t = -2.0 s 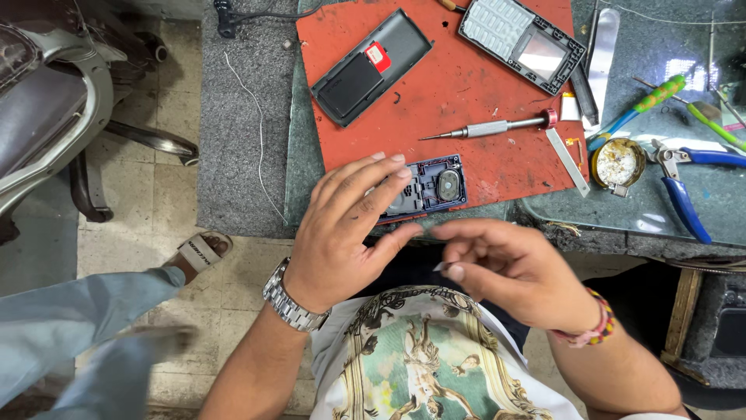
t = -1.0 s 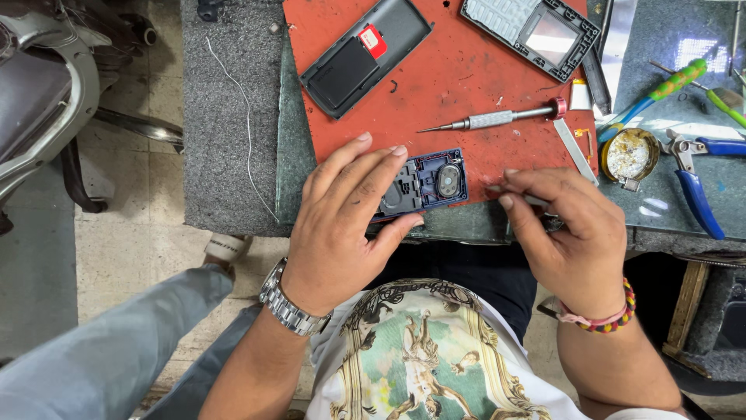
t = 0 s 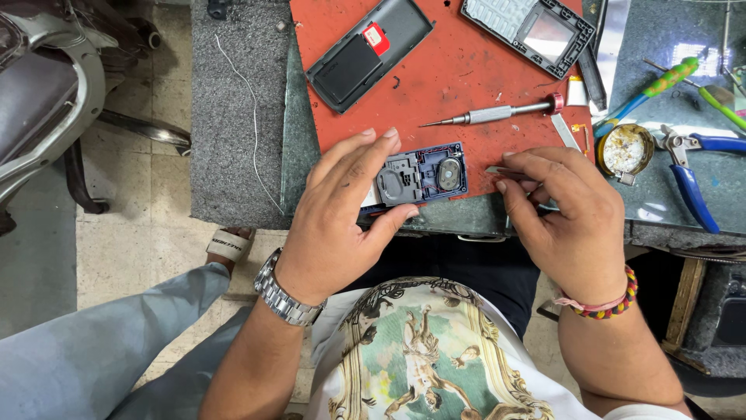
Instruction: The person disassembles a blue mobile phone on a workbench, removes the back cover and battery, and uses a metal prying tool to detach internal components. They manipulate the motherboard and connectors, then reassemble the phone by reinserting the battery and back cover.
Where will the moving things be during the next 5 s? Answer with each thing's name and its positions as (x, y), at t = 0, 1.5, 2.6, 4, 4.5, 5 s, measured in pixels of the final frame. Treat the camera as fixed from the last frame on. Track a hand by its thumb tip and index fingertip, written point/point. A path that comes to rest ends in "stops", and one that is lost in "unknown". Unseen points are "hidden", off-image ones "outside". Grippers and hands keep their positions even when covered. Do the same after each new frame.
small scalpel blade: (501, 171) (478, 175) (469, 173) (498, 189) (500, 187) (518, 176)
right hand: (504, 182)/(509, 160) (478, 182)/(484, 169) (480, 179)/(503, 173) (504, 195)/(522, 198) (510, 197)/(522, 196) (526, 190)/(535, 184)

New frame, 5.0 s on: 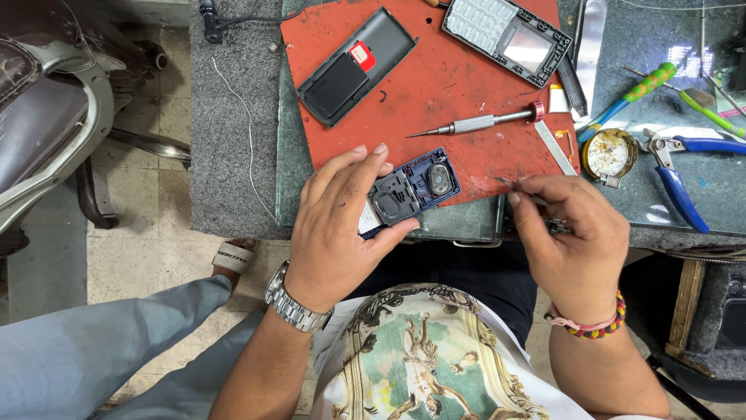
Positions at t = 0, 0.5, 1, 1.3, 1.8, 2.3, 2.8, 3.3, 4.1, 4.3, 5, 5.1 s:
small scalpel blade: (506, 182) (509, 170) (519, 162) (529, 165) stops
thin metal prying tool: hidden hidden hidden hidden hidden (575, 10) (601, 68) (480, 188) (484, 190) (484, 192) (473, 196) (478, 199)
right hand: (517, 195)/(526, 189) (522, 181)/(525, 176) (527, 177)/(534, 166) (552, 152)/(562, 147) (574, 23)/(588, 16) (565, 32)/(585, 11) (633, 52)/(637, 45) (499, 198)/(507, 193) (500, 198)/(501, 193) (504, 198)/(503, 194) (482, 214)/(491, 210) (486, 213)/(496, 212)

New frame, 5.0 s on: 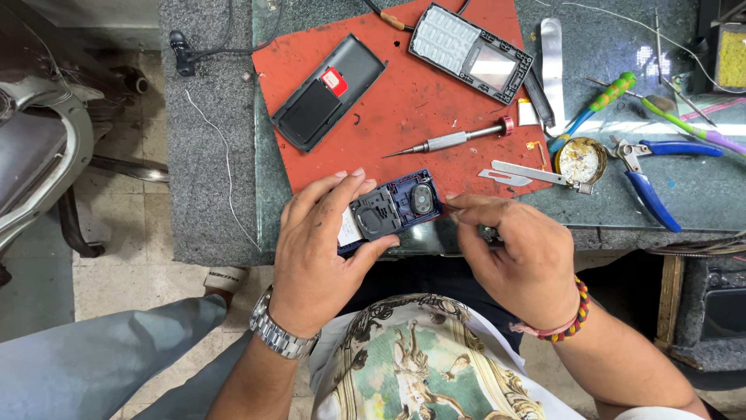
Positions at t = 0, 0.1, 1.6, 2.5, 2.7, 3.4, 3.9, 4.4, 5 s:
thin metal prying tool: (455, 208) (460, 210) (458, 229) (451, 224) (446, 223) (441, 222) (498, 163) (487, 157) (500, 216)
left hand: (392, 244)/(359, 171) (391, 244)/(358, 170) (393, 242)/(361, 175) (394, 241)/(363, 175) (393, 241)/(361, 175) (390, 240)/(359, 174) (391, 243)/(350, 161) (389, 238)/(344, 158) (394, 242)/(337, 153)
right hand: (465, 224)/(473, 220) (469, 224)/(477, 222) (462, 232)/(468, 242) (452, 229)/(459, 239) (447, 231)/(454, 239) (446, 249)/(442, 235) (520, 186)/(516, 175) (503, 175)/(498, 170) (500, 223)/(506, 213)

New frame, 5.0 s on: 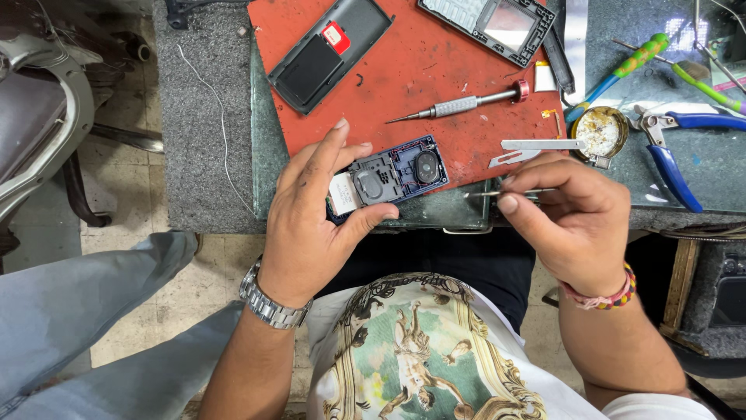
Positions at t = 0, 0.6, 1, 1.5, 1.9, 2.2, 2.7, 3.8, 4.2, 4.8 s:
thin metal prying tool: (508, 192) (495, 218) (493, 209) (446, 216) (445, 212) (420, 208) hidden (495, 185) (454, 213) (487, 186)
left hand: (396, 215)/(338, 120) (401, 231)/(365, 143) (391, 222)/(370, 143) (389, 217)/(349, 131) (390, 216)/(348, 129) (391, 216)/(344, 127) (390, 216)/(336, 128) (392, 215)/(339, 130) stops
right hand: (508, 200)/(515, 190) (497, 236)/(502, 222) (493, 218)/(491, 206) (431, 214)/(436, 205) (432, 211)/(438, 202) (430, 217)/(435, 210) (426, 225)/(427, 221) (516, 181)/(504, 175) (477, 210)/(461, 202) (480, 187)/(485, 181)

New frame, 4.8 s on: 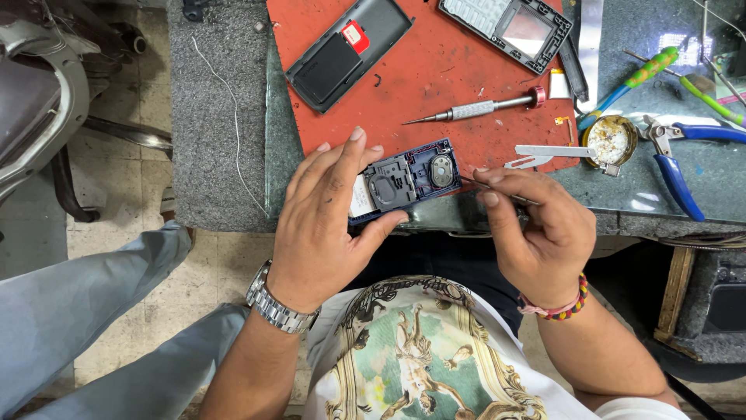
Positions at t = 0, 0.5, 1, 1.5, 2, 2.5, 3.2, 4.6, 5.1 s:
thin metal prying tool: (495, 190) (470, 189) (469, 183) (463, 185) (444, 226) (463, 227) hidden (536, 134) (536, 134)
small oval phone speaker: (442, 170) (440, 169) (439, 170) (439, 170) (439, 170) (438, 171) (437, 170) (444, 187) (446, 200)
right hand: (488, 192)/(493, 185) (477, 204)/(480, 200) (475, 197)/(477, 191) (467, 201)/(468, 191) (438, 198)/(446, 152) (438, 197)/(445, 162) (454, 201)/(453, 172) (454, 203)/(457, 194) (455, 219)/(456, 211)

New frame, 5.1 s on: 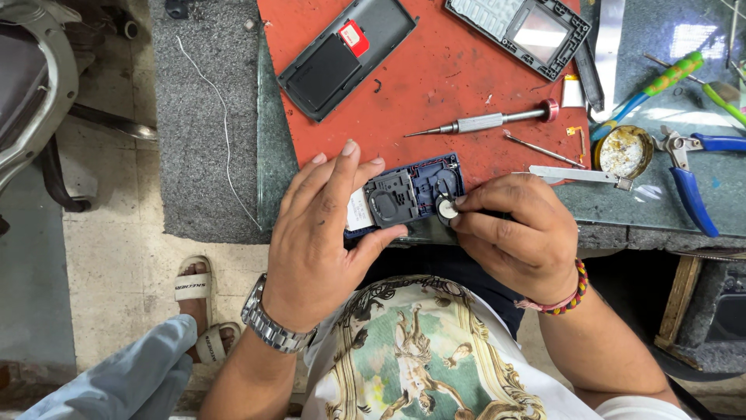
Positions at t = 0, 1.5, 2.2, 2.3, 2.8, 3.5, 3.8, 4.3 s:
small oval phone speaker: (448, 208) (462, 188) (454, 184) (455, 186) (461, 169) stops
left hand: (401, 232)/(349, 142) (400, 230)/(344, 137) (400, 231)/(340, 135) (398, 227)/(339, 132) (400, 233)/(343, 141) (375, 238)/(321, 161) (368, 232)/(311, 162) (371, 227)/(306, 154)
right hand: (457, 226)/(459, 221) (478, 186)/(475, 173) (448, 204)/(449, 168) (444, 207)/(444, 168) (439, 214)/(440, 175) (540, 167)/(558, 150) (564, 162)/(579, 135) (559, 179)/(562, 158)

